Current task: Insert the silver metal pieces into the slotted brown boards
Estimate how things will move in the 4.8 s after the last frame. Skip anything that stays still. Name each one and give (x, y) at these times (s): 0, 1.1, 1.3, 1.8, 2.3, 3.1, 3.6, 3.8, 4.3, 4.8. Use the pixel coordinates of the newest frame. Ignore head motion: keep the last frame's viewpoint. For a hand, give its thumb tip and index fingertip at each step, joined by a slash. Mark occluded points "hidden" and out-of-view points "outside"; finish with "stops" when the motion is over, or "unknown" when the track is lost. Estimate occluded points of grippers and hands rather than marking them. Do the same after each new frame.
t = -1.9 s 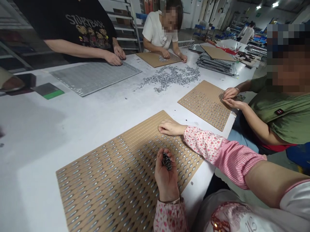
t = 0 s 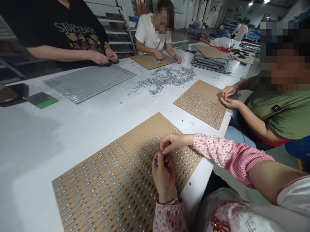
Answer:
left hand: (159, 152)/(160, 153) (161, 153)/(161, 150) (162, 152)/(161, 151) (166, 151)/(165, 151) (165, 153)/(165, 153) (167, 151)/(167, 151) (166, 151)/(165, 150) (165, 151)/(166, 153) (164, 152)/(164, 149) (166, 154)/(166, 152)
right hand: (161, 153)/(162, 151) (164, 132)/(167, 132) (163, 132)/(167, 132) (167, 147)/(167, 146) (169, 125)/(171, 123) (168, 130)/(168, 131) (164, 131)/(165, 131) (163, 134)/(164, 133) (166, 153)/(166, 151) (172, 122)/(170, 124)

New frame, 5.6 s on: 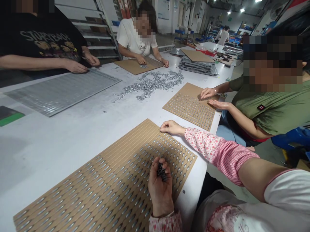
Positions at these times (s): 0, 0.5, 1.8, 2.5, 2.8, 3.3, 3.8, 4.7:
right hand: (160, 130)/(162, 131) (161, 132)/(162, 132) (150, 137)/(154, 138) (156, 165)/(156, 163) (154, 136)/(155, 137) (156, 134)/(157, 135) (157, 161)/(156, 160) (155, 142)/(154, 141)

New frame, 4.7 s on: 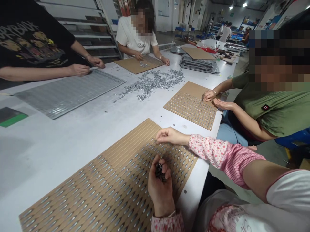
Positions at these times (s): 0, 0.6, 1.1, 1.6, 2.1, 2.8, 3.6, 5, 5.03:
right hand: (156, 142)/(155, 141) (161, 130)/(161, 131) (156, 132)/(159, 131) (154, 135)/(159, 132) (152, 140)/(158, 132) (149, 140)/(157, 132) (153, 142)/(157, 132) (145, 144)/(149, 129) (144, 144)/(148, 130)

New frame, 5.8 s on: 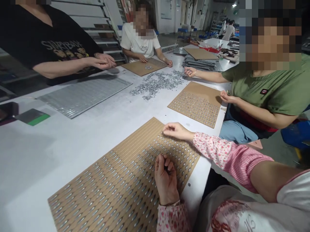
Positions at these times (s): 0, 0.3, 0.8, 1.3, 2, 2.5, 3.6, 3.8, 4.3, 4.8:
handful of silver metal pieces: (167, 168) (173, 167) (164, 171) (145, 190) (146, 191) (149, 187) (145, 174) (144, 176) (138, 180) (135, 180)
left hand: (161, 155)/(162, 158) (168, 153)/(169, 157) (160, 159)/(160, 156) (142, 182)/(141, 176) (137, 185)/(135, 175) (140, 179)/(140, 176) (140, 168)/(138, 166) (137, 167)/(135, 164) (129, 170)/(130, 171) (128, 174)/(125, 170)
right hand: (161, 134)/(162, 133) (173, 158)/(172, 156) (168, 142)/(168, 142) (135, 159)/(132, 161) (132, 169)/(133, 167) (140, 180)/(142, 178) (139, 154)/(141, 153) (137, 154)/(138, 153) (129, 171)/(132, 169) (129, 157)/(132, 158)

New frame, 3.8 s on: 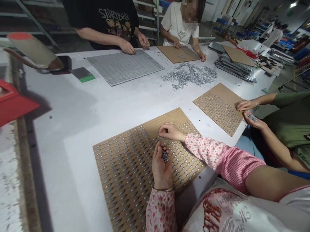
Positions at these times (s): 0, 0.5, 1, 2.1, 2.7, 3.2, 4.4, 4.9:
handful of silver metal pieces: (165, 155) (161, 156) (157, 155) stops
left hand: (160, 146)/(159, 142) (154, 145)/(156, 147) (152, 148)/(151, 145) stops
right hand: (159, 134)/(160, 134) (156, 146)/(157, 146) (153, 135)/(154, 136) (153, 134)/(154, 136) (155, 131)/(154, 132) (151, 134)/(151, 134) (150, 127)/(149, 128) (150, 130)/(151, 131)

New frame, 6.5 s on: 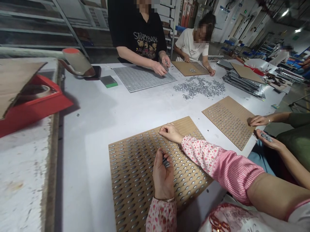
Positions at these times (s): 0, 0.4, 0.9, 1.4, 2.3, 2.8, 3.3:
left hand: (161, 152)/(161, 150) (159, 151)/(161, 150) (161, 153)/(160, 151) (158, 153)/(158, 152) (159, 155)/(158, 152) (160, 152)/(160, 151) (167, 151)/(166, 151)
right hand: (159, 133)/(162, 133) (161, 152)/(159, 151) (157, 129)/(160, 131) (155, 142)/(158, 144) (157, 128)/(159, 130) (159, 128)/(160, 128) (169, 151)/(170, 149)

